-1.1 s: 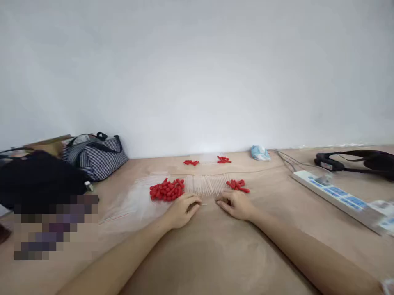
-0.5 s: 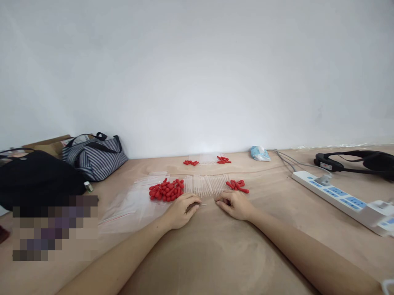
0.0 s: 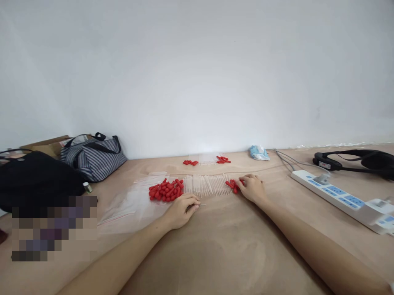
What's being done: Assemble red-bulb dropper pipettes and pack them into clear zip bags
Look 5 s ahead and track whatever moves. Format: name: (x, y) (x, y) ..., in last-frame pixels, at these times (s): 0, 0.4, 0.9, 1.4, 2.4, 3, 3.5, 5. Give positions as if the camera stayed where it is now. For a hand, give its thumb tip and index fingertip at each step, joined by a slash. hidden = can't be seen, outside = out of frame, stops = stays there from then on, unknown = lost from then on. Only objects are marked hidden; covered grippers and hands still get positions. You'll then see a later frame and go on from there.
red rubber bulb: hidden (237, 183) (239, 183) (214, 201) (214, 203) (215, 205) (217, 205) (216, 198)
right hand: (238, 180)/(239, 180) (234, 182)/(235, 185) (231, 182)/(231, 183) (215, 206)/(209, 203) (211, 206)/(209, 208) (211, 208)/(210, 211) (211, 208)/(209, 210) (211, 203)/(212, 193)

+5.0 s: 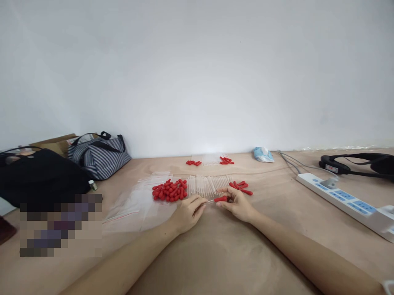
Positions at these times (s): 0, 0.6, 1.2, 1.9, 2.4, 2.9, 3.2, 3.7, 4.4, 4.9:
red rubber bulb: (221, 199) (225, 187) (249, 175) (246, 176) stops
clear glass pipette tube: (207, 202) (210, 194) (255, 184) hidden hidden (253, 187) stops
red rubber bulb: hidden hidden hidden hidden (236, 183) (224, 200) (222, 207) stops
clear glass pipette tube: hidden hidden hidden hidden hidden hidden (211, 182) (214, 183) (197, 206) (200, 200)
left hand: (204, 206)/(209, 204) (208, 205)/(210, 199) (200, 204)/(203, 202) (201, 204)/(204, 203) (200, 204)/(204, 202) (216, 189)/(209, 189) (214, 188)/(211, 191) (212, 188)/(209, 190) (183, 207)/(182, 210) (201, 205)/(198, 203)
right hand: (215, 204)/(216, 194) (213, 192)/(209, 190) (248, 178)/(249, 178) (243, 178)/(243, 179) (230, 182)/(232, 182) (228, 204)/(226, 201) (227, 209)/(224, 208) (226, 209)/(224, 209) (226, 209)/(223, 208) (222, 207)/(218, 206)

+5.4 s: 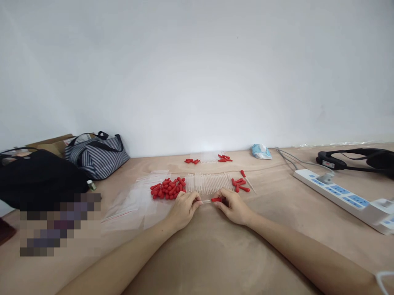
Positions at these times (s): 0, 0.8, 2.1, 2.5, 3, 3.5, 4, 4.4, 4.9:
red rubber bulb: (217, 200) (217, 203) (217, 202) (221, 192) (234, 164) (247, 172) stops
clear glass pipette tube: (204, 202) (205, 203) (206, 202) (208, 198) (229, 181) (251, 184) hidden hidden hidden
red rubber bulb: hidden hidden hidden hidden hidden hidden hidden (245, 187) (245, 178)
left hand: (201, 201)/(200, 205) (205, 204)/(205, 207) (208, 204)/(209, 207) (204, 201)/(203, 208) (205, 205)/(207, 196) (205, 207)/(207, 206) (203, 205)/(204, 204) (197, 183)/(195, 184) (198, 179)/(192, 176)
right hand: (217, 203)/(215, 203) (214, 207)/(209, 208) (213, 206)/(210, 205) (215, 200)/(215, 190) (229, 173)/(226, 171) (249, 177)/(248, 182) (240, 180)/(243, 182) (241, 188)/(245, 190) (241, 180)/(243, 183)

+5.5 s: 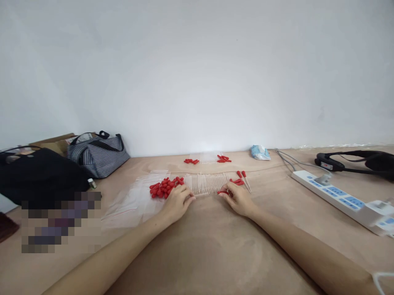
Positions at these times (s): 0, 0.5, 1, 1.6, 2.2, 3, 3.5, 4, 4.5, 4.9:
red rubber bulb: (223, 191) (215, 203) (215, 203) (215, 202) (216, 207) (214, 201) (217, 189) (243, 168) (242, 174) hidden
clear glass pipette tube: (201, 195) (201, 205) (204, 204) (204, 202) (205, 207) (202, 203) (205, 197) (248, 180) stops
left hand: (194, 197)/(194, 199) (198, 207)/(199, 204) (201, 205)/(201, 207) (201, 204)/(205, 204) (202, 207)/(207, 207) (203, 204)/(206, 203) (201, 201)/(202, 207) (201, 205)/(204, 206) (201, 206)/(203, 209) (199, 205)/(196, 205)
right hand: (222, 194)/(222, 195) (214, 205)/(209, 206) (214, 206)/(211, 207) (213, 205)/(210, 207) (212, 211)/(209, 211) (211, 207)/(208, 197) (210, 197)/(210, 191) (240, 171)/(240, 171) (241, 175)/(242, 175) (235, 188)/(236, 185)

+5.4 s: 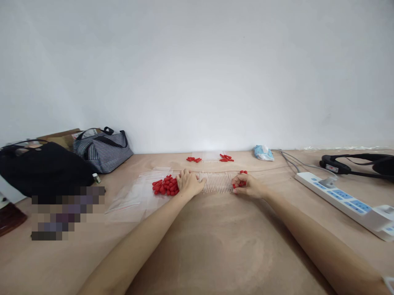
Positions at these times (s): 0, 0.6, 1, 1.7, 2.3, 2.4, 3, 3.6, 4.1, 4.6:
red rubber bulb: (236, 186) (231, 184) (218, 193) (212, 198) (213, 202) (213, 202) (215, 202) (213, 190) (236, 167) (238, 174)
clear glass pipette tube: (201, 182) (200, 180) (200, 196) (202, 198) (202, 201) (203, 201) (204, 202) (202, 197) (244, 177) (246, 183)
left hand: (205, 179)/(198, 181) (201, 177)/(197, 179) (195, 197)/(196, 199) (196, 200)/(201, 199) (194, 201)/(203, 201) (194, 202)/(203, 202) (198, 204)/(206, 203) (200, 200)/(201, 197) (202, 207)/(203, 198) (202, 207)/(203, 205)
right hand: (233, 192)/(234, 187) (228, 186)/(227, 185) (216, 197)/(211, 192) (212, 202)/(207, 199) (212, 204)/(209, 205) (211, 205)/(210, 206) (211, 206)/(209, 205) (206, 198)/(208, 197) (238, 173)/(238, 172) (241, 177)/(240, 178)

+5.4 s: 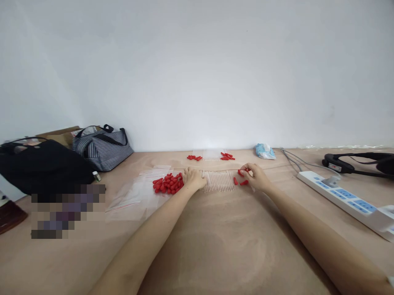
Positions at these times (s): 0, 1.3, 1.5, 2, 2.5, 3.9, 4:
red rubber bulb: (245, 172) (216, 200) (216, 199) (217, 201) (217, 201) (234, 164) (242, 162)
clear glass pipette tube: (202, 178) (203, 201) (204, 200) (205, 201) (206, 201) (223, 177) (238, 177)
left hand: (206, 177)/(199, 178) (201, 202)/(199, 203) (200, 199)/(199, 202) (203, 201)/(205, 204) (203, 201)/(204, 205) (203, 198)/(204, 193) (203, 200)/(204, 196)
right hand: (242, 172)/(240, 173) (215, 201)/(212, 203) (215, 200)/(212, 201) (214, 203)/(211, 204) (214, 205)/(212, 205) (231, 168)/(229, 168) (239, 166)/(237, 167)

